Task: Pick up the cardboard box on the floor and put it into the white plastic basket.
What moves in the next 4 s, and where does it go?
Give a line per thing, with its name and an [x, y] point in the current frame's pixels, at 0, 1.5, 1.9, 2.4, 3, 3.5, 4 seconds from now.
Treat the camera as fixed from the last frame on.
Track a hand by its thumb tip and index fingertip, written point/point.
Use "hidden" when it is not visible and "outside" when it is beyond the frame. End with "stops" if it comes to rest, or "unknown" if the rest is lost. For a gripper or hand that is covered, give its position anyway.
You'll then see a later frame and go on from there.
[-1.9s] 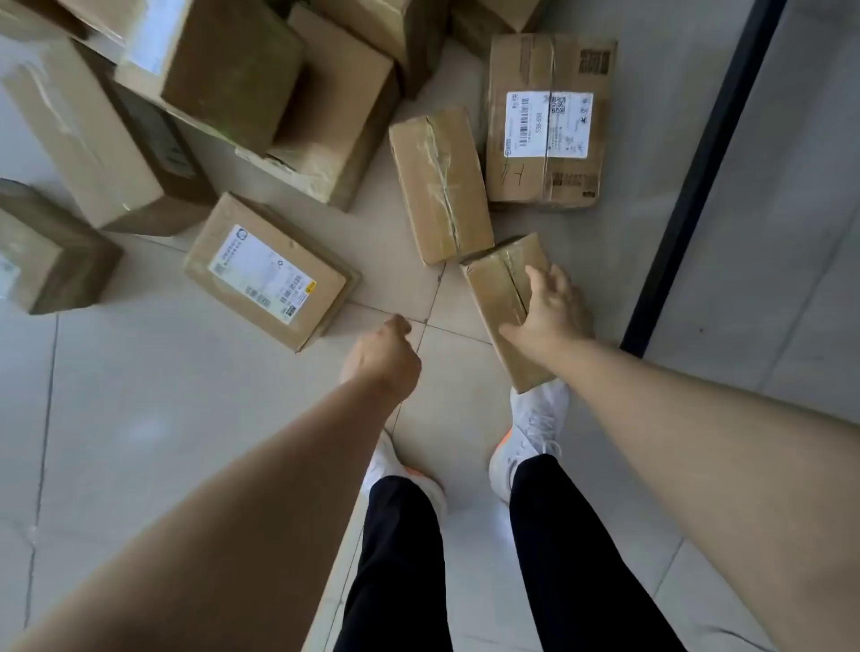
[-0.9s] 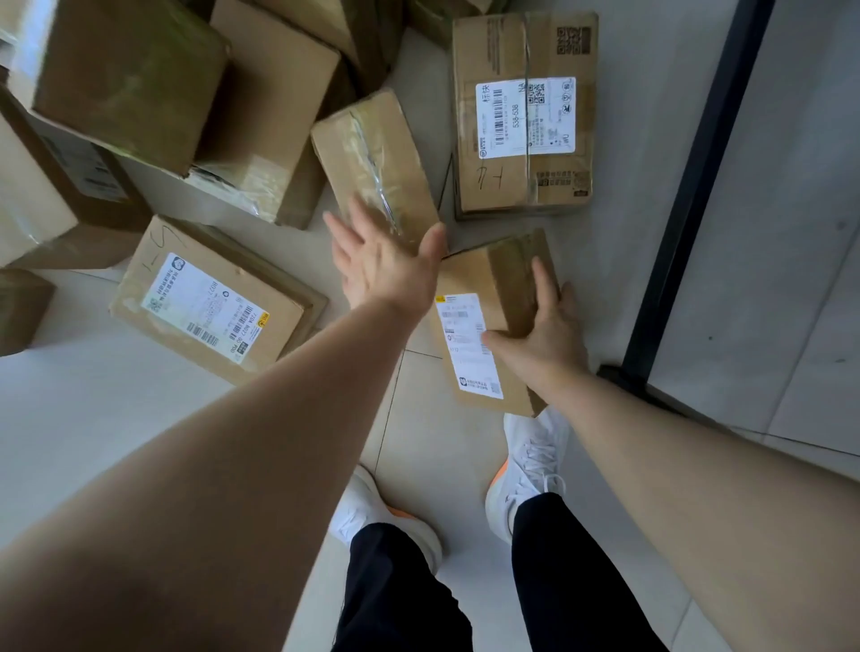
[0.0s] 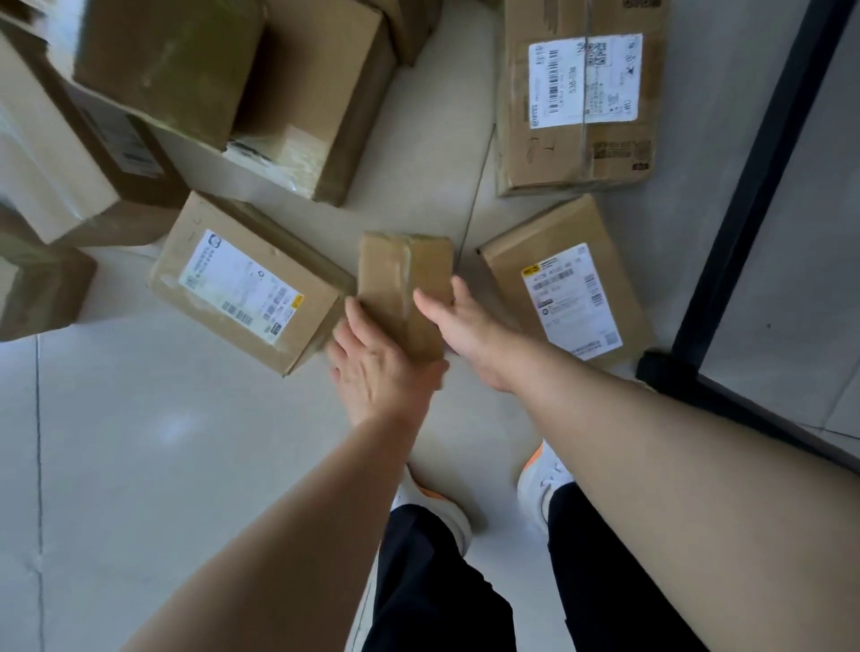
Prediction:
small cardboard box with yellow-taped label: [404, 289] [593, 289] [533, 341] hidden hidden hidden hidden
left hand: [444, 360]/[351, 304] [499, 245]/[570, 270] [430, 262]/[513, 307] unknown
right hand: [405, 293]/[434, 279] [663, 198]/[584, 263] [605, 262]/[519, 300] unknown

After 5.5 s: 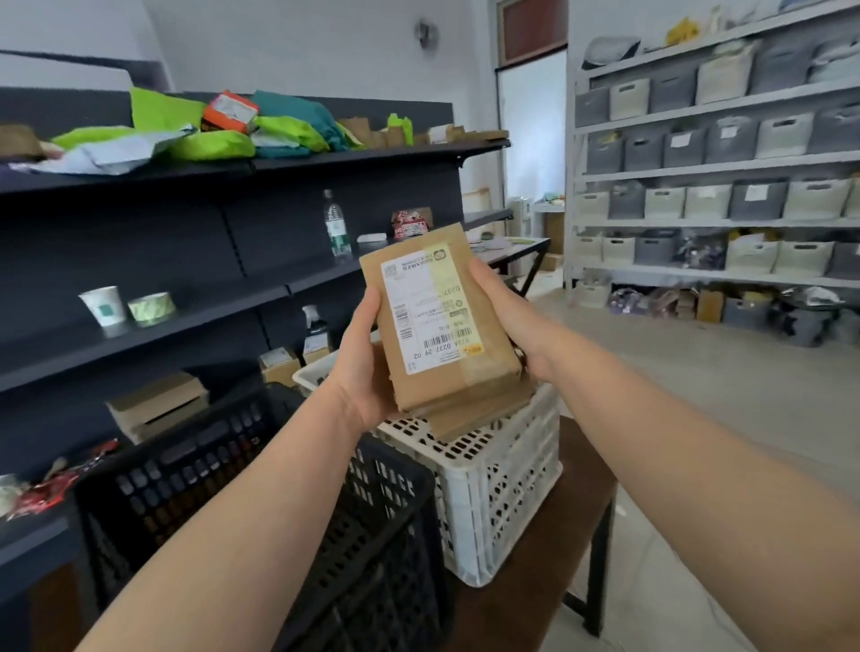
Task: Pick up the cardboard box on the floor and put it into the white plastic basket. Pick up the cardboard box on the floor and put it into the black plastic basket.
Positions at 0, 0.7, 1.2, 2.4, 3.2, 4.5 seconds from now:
small cardboard box with white label: [481, 413] [444, 396] [403, 429] hidden hidden hidden
small cardboard box with yellow-taped label: [438, 320] [427, 330] [380, 370] [396, 380] hidden hidden
left hand: [379, 285]/[429, 321] [388, 322]/[406, 348] [375, 398]/[369, 383] [201, 541]/[202, 521] unknown
right hand: [472, 259]/[447, 303] [421, 309]/[410, 346] [380, 373]/[375, 378] [254, 462]/[227, 452] unknown

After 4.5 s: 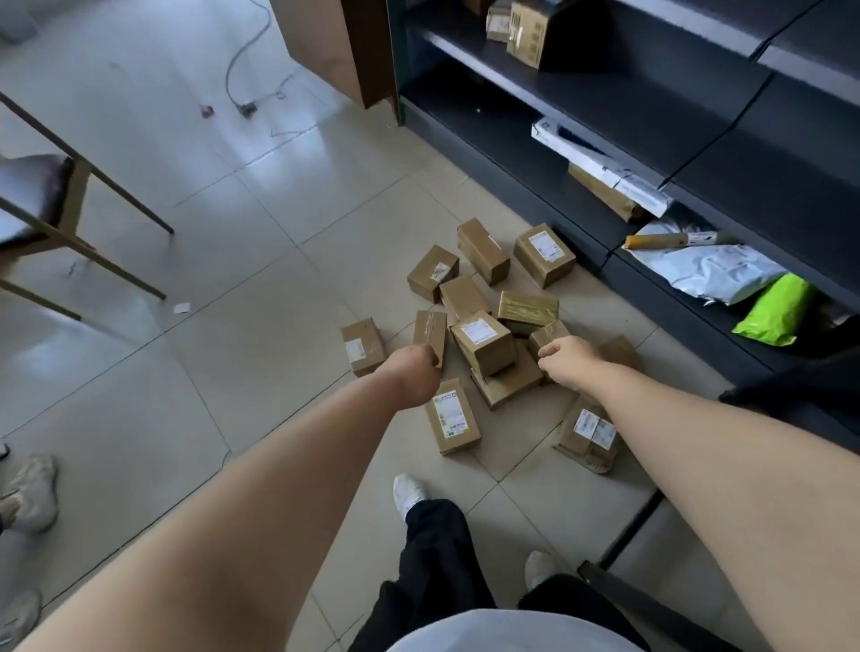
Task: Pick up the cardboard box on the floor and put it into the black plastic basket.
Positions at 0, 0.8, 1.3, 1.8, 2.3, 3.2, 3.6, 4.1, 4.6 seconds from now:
cardboard box with printed QR code: [591, 433] [591, 433] [591, 433] [591, 433] [595, 428] [459, 411] [449, 407] [448, 410] [452, 394]
left hand: [421, 366]/[430, 367] [453, 382]/[457, 385] [473, 381]/[475, 382] [538, 410]/[535, 404] [569, 429]/[565, 413] [446, 425]/[438, 420] [411, 392]/[424, 409] [418, 394]/[441, 401] [415, 368]/[440, 383]
right hand: [543, 359]/[534, 354] [521, 388]/[515, 389] [524, 377]/[519, 377] [590, 429]/[586, 431] [598, 438]/[611, 441] [476, 408]/[488, 407] [478, 384]/[475, 396] [471, 386]/[456, 404] [481, 365]/[462, 389]

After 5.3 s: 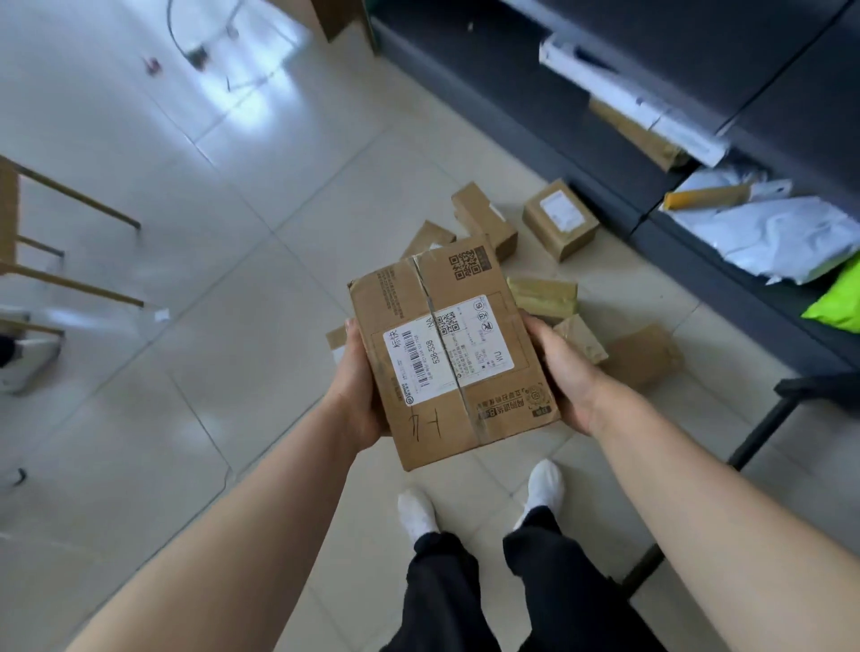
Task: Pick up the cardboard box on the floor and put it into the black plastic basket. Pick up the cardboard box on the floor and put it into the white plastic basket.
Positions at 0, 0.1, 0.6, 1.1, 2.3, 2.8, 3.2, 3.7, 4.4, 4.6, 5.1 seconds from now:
cardboard box with printed QR code: [451, 352] [463, 327] [565, 325] outside hidden hidden hidden hidden hidden hidden hidden
flat cardboard box with white label: hidden hidden [520, 462] outside hidden hidden hidden hidden hidden hidden hidden
left hand: [355, 309]/[424, 339] [349, 290]/[431, 323] [431, 202]/[529, 290] outside unknown
right hand: [509, 309]/[478, 340] [528, 281]/[483, 318] [716, 299]/[605, 338] unknown

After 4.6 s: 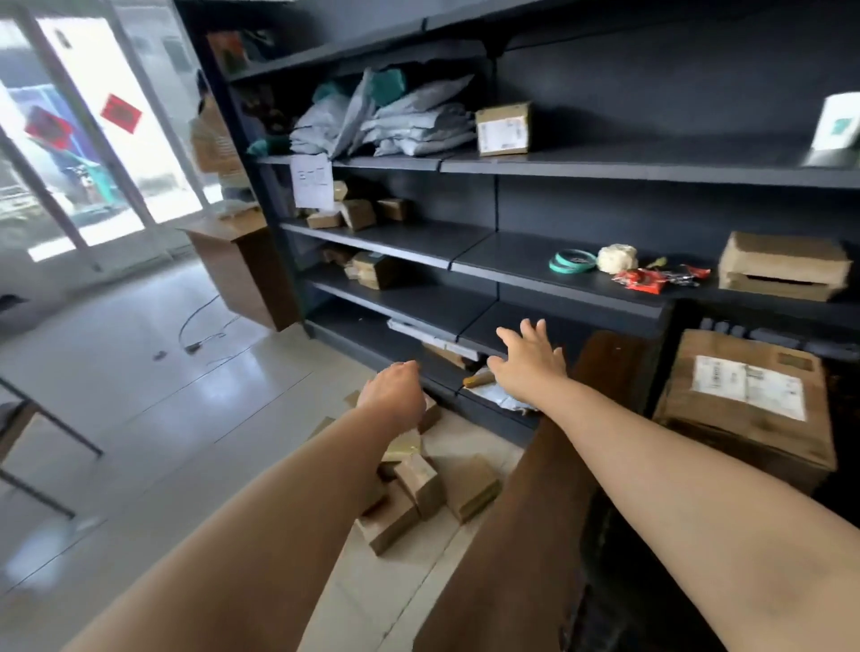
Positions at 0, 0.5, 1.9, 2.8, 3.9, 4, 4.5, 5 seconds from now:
labeled cardboard box with yellow-green taped end: [354, 477] [354, 477] [354, 477] [354, 477] [372, 491] stops
left hand: [406, 398]/[418, 365] [216, 459]/[236, 439] [302, 445]/[309, 448] [320, 483]/[323, 489] [352, 499]/[358, 491] [355, 498]/[361, 492] [397, 461]/[398, 453] [415, 450]/[416, 459]
right hand: [494, 351]/[501, 325] [339, 429]/[355, 408] [370, 426]/[381, 429] [361, 464]/[374, 468] [375, 519]/[387, 507] [375, 524]/[386, 512] [417, 486]/[430, 490] [433, 475]/[432, 484]

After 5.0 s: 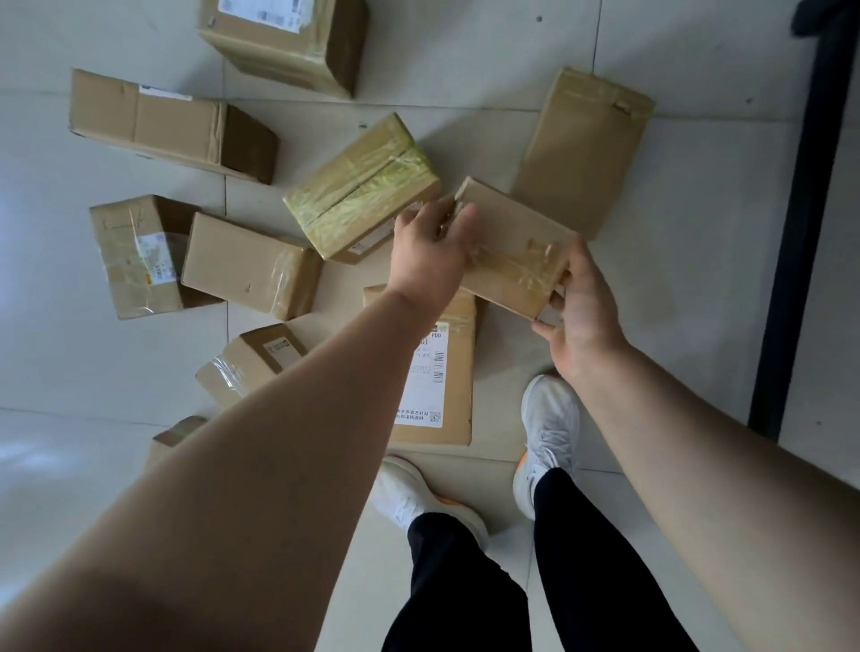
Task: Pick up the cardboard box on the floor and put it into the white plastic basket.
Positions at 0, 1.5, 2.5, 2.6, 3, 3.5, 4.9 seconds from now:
labeled cardboard box with clear-taped end: [511, 249] [428, 386] hidden hidden hidden hidden hidden
left hand: [482, 201]/[467, 210] [333, 340]/[406, 375] unknown
right hand: [569, 234]/[547, 247] [484, 348]/[440, 383] unknown

